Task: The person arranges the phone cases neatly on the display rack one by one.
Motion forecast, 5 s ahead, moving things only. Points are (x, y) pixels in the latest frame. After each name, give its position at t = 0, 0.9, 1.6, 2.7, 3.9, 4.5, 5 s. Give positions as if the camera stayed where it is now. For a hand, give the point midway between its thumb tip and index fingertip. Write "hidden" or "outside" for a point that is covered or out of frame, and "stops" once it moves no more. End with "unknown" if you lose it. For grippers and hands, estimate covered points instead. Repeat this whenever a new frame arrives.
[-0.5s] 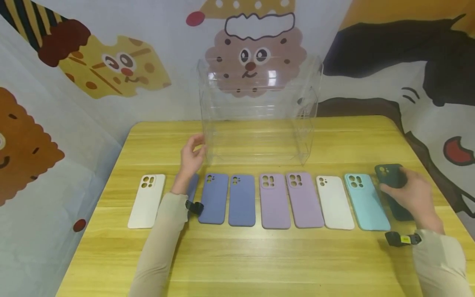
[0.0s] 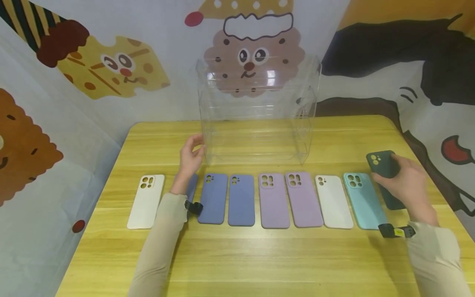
dark green phone case: (387, 180) (349, 154) (291, 131) (227, 73) (221, 86) stops
right hand: (388, 164) (347, 140) (288, 118) (228, 54) (222, 68) stops

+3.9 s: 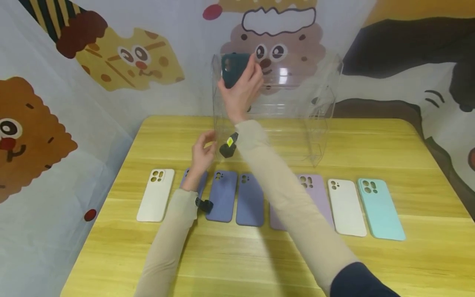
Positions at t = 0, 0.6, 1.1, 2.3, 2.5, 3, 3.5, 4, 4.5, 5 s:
right hand: (239, 64) (239, 66) (239, 66) (253, 88) (258, 98) (275, 130) (301, 156) (339, 175) (371, 183) (380, 189)

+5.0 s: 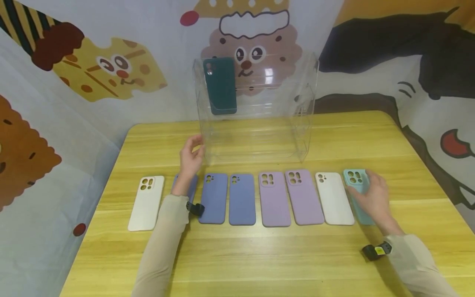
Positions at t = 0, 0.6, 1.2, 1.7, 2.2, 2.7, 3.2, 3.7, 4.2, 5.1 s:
light turquoise phone case: (364, 196) (364, 197) (365, 190) (355, 181) (338, 168) (312, 147) (280, 120) (261, 80) (261, 64) (259, 76)
right hand: (363, 179) (362, 181) (365, 174) (354, 163) (336, 151) (310, 131) (278, 103) (262, 60) (263, 42) (260, 59)

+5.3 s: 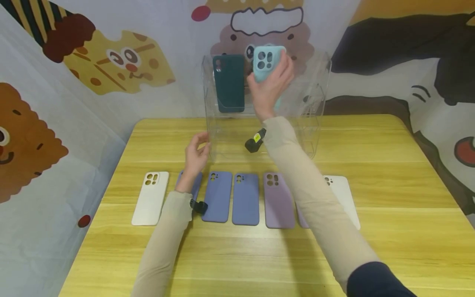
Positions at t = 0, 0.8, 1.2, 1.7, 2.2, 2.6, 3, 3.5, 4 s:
right hand: (270, 59) (269, 61) (272, 63) (276, 83) (283, 110) (292, 133) (308, 158) (331, 172) (339, 179)

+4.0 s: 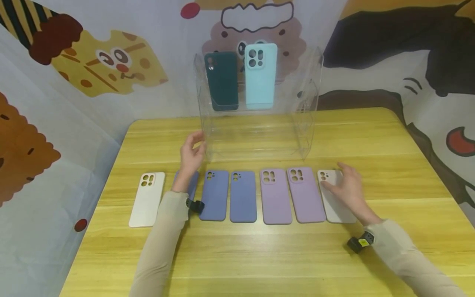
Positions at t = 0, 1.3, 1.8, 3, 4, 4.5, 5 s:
white phone case: (337, 196) (344, 187) (343, 172) (310, 88) (299, 62) (295, 71) (295, 78)
right hand: (334, 174) (336, 166) (337, 151) (318, 60) (307, 36) (302, 47) (298, 56)

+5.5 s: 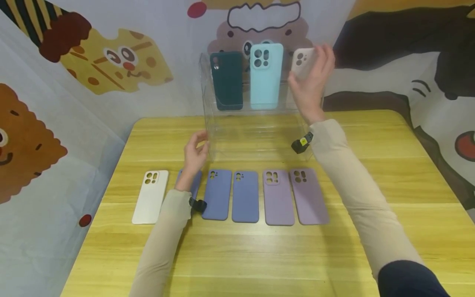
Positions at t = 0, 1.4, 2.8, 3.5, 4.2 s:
lilac phone case: (310, 196) (310, 196) (310, 196) (312, 196) (305, 181)
right hand: (306, 56) (313, 134) (303, 179) (304, 179) (299, 163)

